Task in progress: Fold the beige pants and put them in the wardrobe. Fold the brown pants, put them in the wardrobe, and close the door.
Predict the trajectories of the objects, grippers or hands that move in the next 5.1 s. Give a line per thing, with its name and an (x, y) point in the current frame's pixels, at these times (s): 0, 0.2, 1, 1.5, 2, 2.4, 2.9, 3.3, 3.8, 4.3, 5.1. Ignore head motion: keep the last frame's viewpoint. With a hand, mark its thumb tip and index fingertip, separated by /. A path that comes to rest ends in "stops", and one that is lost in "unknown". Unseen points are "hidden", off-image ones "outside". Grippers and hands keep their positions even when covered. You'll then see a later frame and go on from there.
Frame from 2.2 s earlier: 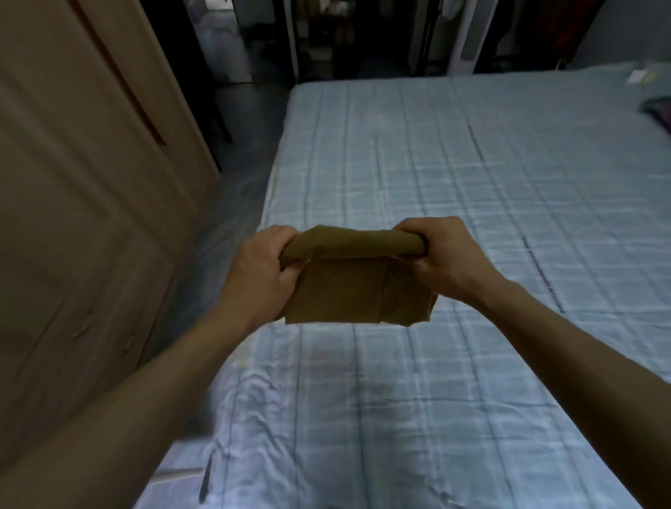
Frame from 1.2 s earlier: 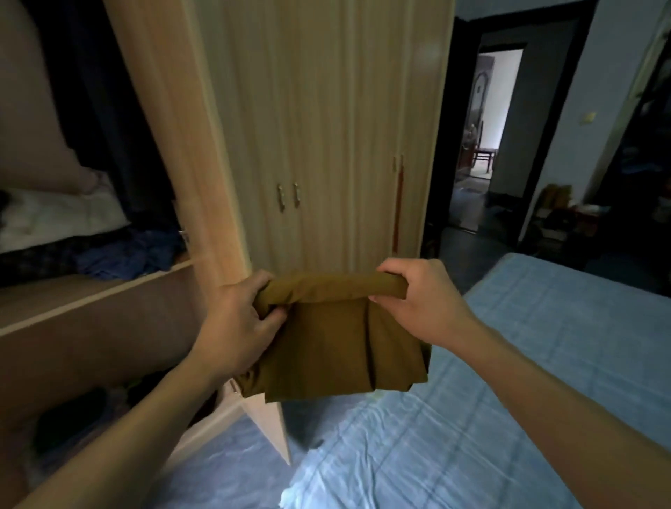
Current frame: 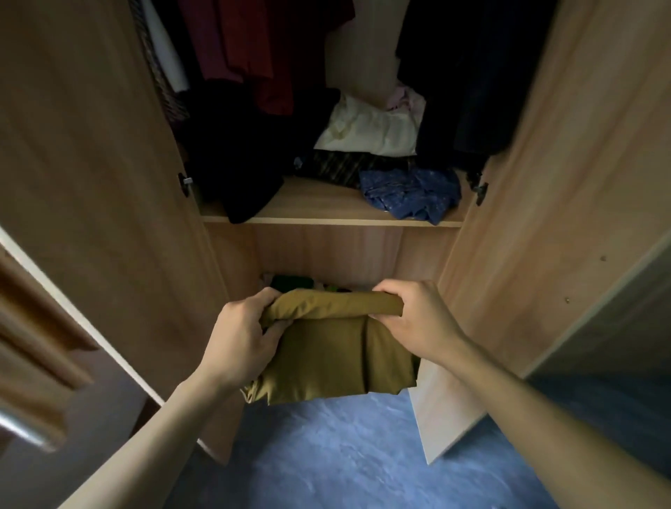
folded brown pants: (331, 344) (345, 327) (313, 294) (301, 309) (301, 329) stops
left hand: (287, 319)/(288, 309) (310, 311)/(310, 304) (286, 287)/(288, 279) (285, 302)/(284, 298) (286, 319)/(288, 316) (285, 312)/(279, 307) (295, 329)/(292, 318) (295, 329)/(291, 318) (291, 312)/(283, 304) (293, 280)/(287, 276) (339, 286)/(326, 274)
right hand: (369, 311)/(365, 304) (374, 298)/(369, 289) (334, 279)/(329, 271) (312, 296)/(310, 294) (309, 312)/(308, 311) (307, 309)/(309, 304) (298, 328)/(302, 315) (299, 328)/(303, 316) (297, 304)/(303, 293) (305, 277)/(312, 265) (400, 267)/(402, 244)

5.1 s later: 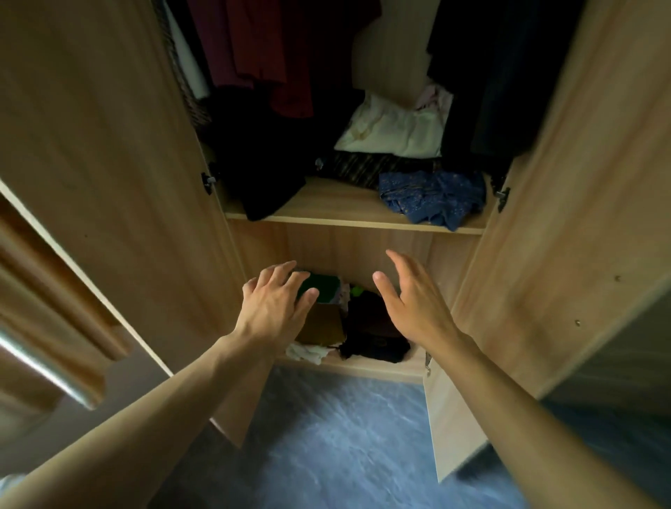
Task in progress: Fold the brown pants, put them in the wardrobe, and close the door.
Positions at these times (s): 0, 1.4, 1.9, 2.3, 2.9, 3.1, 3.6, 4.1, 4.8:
light wooden wardrobe door with metal handle: (587, 184) (587, 184) outside outside (611, 8) outside outside outside outside
left hand: (313, 285)/(309, 272) (430, 325)/(410, 275) (619, 235)/(586, 186) (571, 193)/(547, 152) (543, 191)/(520, 140) (494, 185)/(476, 139) (411, 164)/(388, 113) (377, 145)/(359, 97) (357, 125)/(344, 82)
right hand: (378, 271)/(389, 248) (650, 336)/outside outside outside (551, 132)/(610, 32) (489, 122)/(537, 28) (396, 119)/(433, 30) (368, 104)/outside (356, 92)/(381, 5)

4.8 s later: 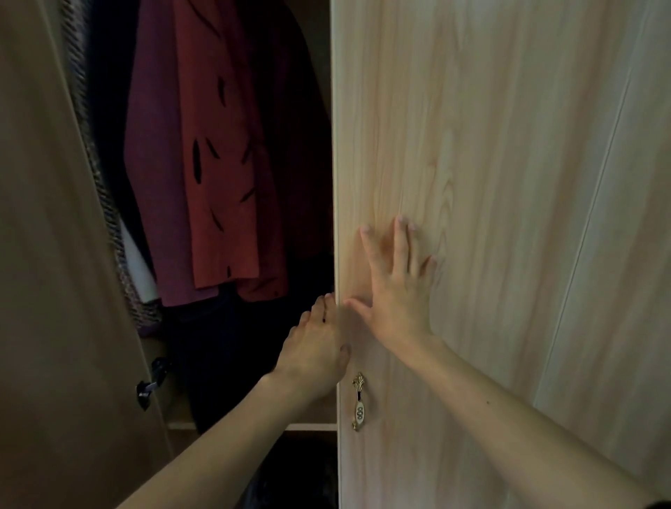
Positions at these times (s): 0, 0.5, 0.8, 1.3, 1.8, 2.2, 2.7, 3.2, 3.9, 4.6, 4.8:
light wooden wardrobe door with metal handle: (55, 262) (55, 262) (55, 262) (55, 262) (55, 262) (55, 262) outside (89, 234) (185, 221) (197, 212) (205, 209)
left hand: (350, 341)/(330, 289) (344, 318)/(334, 279) (343, 321)/(331, 275) (327, 350)/(323, 295) (179, 381)/(171, 297) unknown
right hand: (346, 303)/(371, 226) (345, 289)/(367, 222) (345, 292)/(365, 223) (356, 303)/(372, 248) (247, 338)/(265, 268) (26, 398)/(74, 301) outside outside/(62, 386) (200, 470)/(249, 340) (283, 368)/(314, 298) (295, 351)/(323, 288)

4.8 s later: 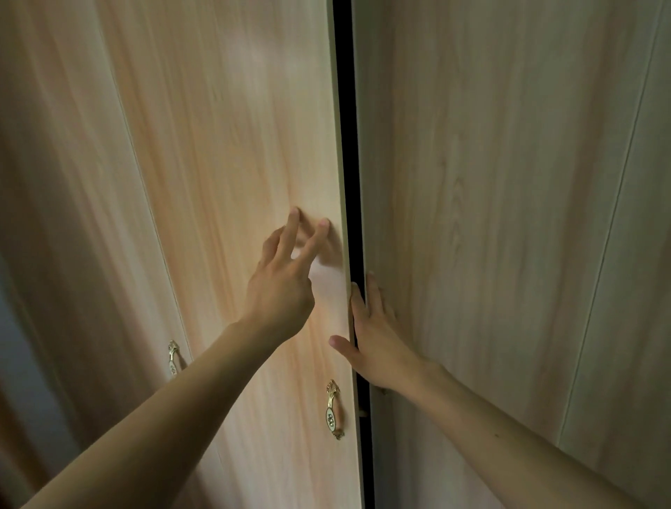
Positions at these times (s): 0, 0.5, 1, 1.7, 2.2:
left hand: (301, 275)/(323, 220) (310, 273)/(328, 220) (330, 271)/(332, 219) (350, 284)/(335, 221) (346, 283)/(337, 226)
right hand: (330, 333)/(353, 280) (345, 295)/(371, 247) (350, 287)/(394, 230) (357, 282)/(394, 225) (360, 289)/(388, 226)

